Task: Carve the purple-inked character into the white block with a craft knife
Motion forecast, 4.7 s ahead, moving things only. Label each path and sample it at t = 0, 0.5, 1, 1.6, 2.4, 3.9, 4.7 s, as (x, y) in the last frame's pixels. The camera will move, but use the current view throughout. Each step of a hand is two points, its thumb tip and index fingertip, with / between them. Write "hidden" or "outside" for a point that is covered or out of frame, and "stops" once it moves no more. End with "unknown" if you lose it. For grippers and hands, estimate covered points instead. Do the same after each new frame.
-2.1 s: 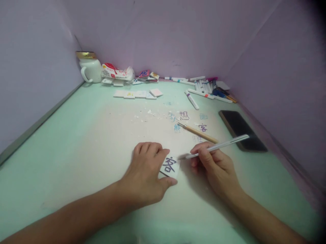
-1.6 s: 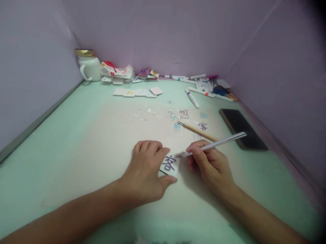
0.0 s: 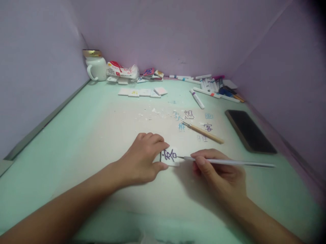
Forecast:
silver craft knife: (226, 162) (228, 174) (232, 172) (229, 178) (202, 166) (198, 166) (195, 168)
right hand: (195, 155)/(192, 161) (198, 158)/(193, 157) (198, 161)/(194, 159) (223, 160)/(206, 150) (199, 167)/(190, 165) (190, 164)/(193, 165) (188, 165)/(192, 171)

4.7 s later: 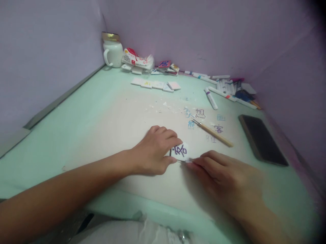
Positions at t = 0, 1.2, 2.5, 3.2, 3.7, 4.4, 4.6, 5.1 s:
silver craft knife: (201, 164) (208, 163) (204, 159) (203, 159) (205, 160) stops
left hand: (174, 159)/(182, 148) (178, 160)/(179, 141) stops
right hand: (195, 160)/(197, 166) (200, 156)/(202, 160) (194, 153)/(198, 159) (196, 150)/(203, 162) (194, 154)/(203, 165) (193, 155)/(200, 163) (194, 155)/(199, 164) (193, 156)/(198, 165)

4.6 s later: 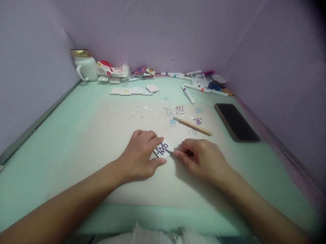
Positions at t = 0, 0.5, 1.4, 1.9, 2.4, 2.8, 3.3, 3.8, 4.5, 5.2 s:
white block with purple character: (162, 150) (162, 150) (161, 151) (163, 150) (166, 152) (164, 153) (167, 158) stops
silver craft knife: (188, 155) (188, 157) (188, 158) (191, 161) (195, 149) (188, 139) (208, 143) (200, 139) (195, 138) (195, 138)
left hand: (164, 158)/(164, 142) (164, 159)/(164, 142) (164, 160)/(164, 143) (161, 157)/(167, 143) (172, 165)/(164, 143) (158, 161)/(165, 142) (158, 162)/(168, 148) stops
right hand: (178, 152)/(184, 159) (178, 153)/(184, 161) (179, 155)/(186, 163) (183, 156)/(190, 165) (183, 149)/(186, 153) (192, 139)/(185, 140) (188, 145)/(181, 147) (179, 145)/(174, 150) (175, 144)/(172, 152) (176, 144)/(174, 153)

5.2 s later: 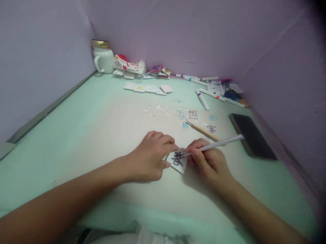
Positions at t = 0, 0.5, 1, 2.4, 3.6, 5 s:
white block with purple character: (177, 160) (178, 160) (176, 154) (174, 150) (171, 152) (171, 153)
silver craft knife: (213, 146) (215, 146) (233, 147) (217, 158) (201, 160) (201, 162)
left hand: (169, 162)/(179, 153) (169, 164)/(177, 152) (176, 166)/(174, 144) (180, 159)/(162, 157) (175, 163)/(171, 146) (175, 164)/(171, 147)
right hand: (191, 149)/(187, 158) (190, 148)/(191, 160) (206, 141)/(201, 148) (206, 150)/(202, 136) (201, 158)/(193, 159) (198, 159)/(192, 161)

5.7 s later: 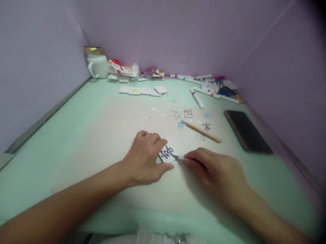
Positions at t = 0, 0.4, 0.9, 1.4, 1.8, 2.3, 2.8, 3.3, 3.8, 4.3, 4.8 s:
white block with purple character: (167, 153) (166, 153) (166, 154) (167, 154) (176, 154) (176, 152) (172, 154) (171, 155) (173, 153) (175, 146) (168, 155)
silver craft knife: (196, 162) (195, 162) (194, 160) (194, 158) (211, 154) (215, 153) (204, 162) (203, 164) (205, 151) (206, 153) (219, 143)
left hand: (172, 165)/(167, 148) (172, 165)/(167, 150) (170, 165)/(166, 150) (170, 164)/(168, 148) (176, 165)/(179, 145) (169, 156)/(172, 157) (165, 159)/(165, 165) (166, 159)/(165, 167) (161, 148)/(161, 154) (173, 162)/(173, 137) (168, 167)/(168, 141)
right hand: (189, 158)/(186, 161) (188, 158)/(186, 163) (188, 158)/(188, 164) (186, 155)/(186, 161) (184, 154)/(182, 156) (180, 154)/(182, 162) (178, 159)/(176, 166) (177, 162)/(177, 171) (177, 152)/(181, 159) (178, 150)/(184, 156) (209, 134)/(196, 141)

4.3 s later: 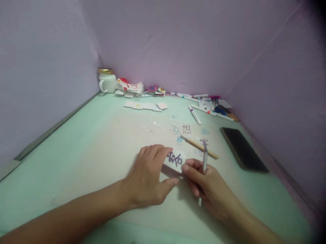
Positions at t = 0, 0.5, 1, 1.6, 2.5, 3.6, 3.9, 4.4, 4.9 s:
white block with purple character: (175, 161) (168, 169) (168, 168) (169, 167) (164, 167) (168, 168) stops
silver craft knife: (204, 169) (216, 160) (201, 163) (201, 165) (202, 162) (191, 166) stops
left hand: (173, 177)/(173, 152) (168, 182)/(169, 155) (167, 178)/(167, 162) (163, 174)/(168, 155) (167, 175)/(162, 156) (165, 176)/(163, 162) (164, 176)/(163, 163) stops
right hand: (178, 164)/(183, 171) (206, 151)/(195, 156) (197, 157)/(193, 169) (197, 159)/(194, 169) (195, 160)/(191, 157) (185, 162)/(186, 168) (184, 160)/(187, 167) (184, 161)/(189, 167) (185, 160)/(187, 165)

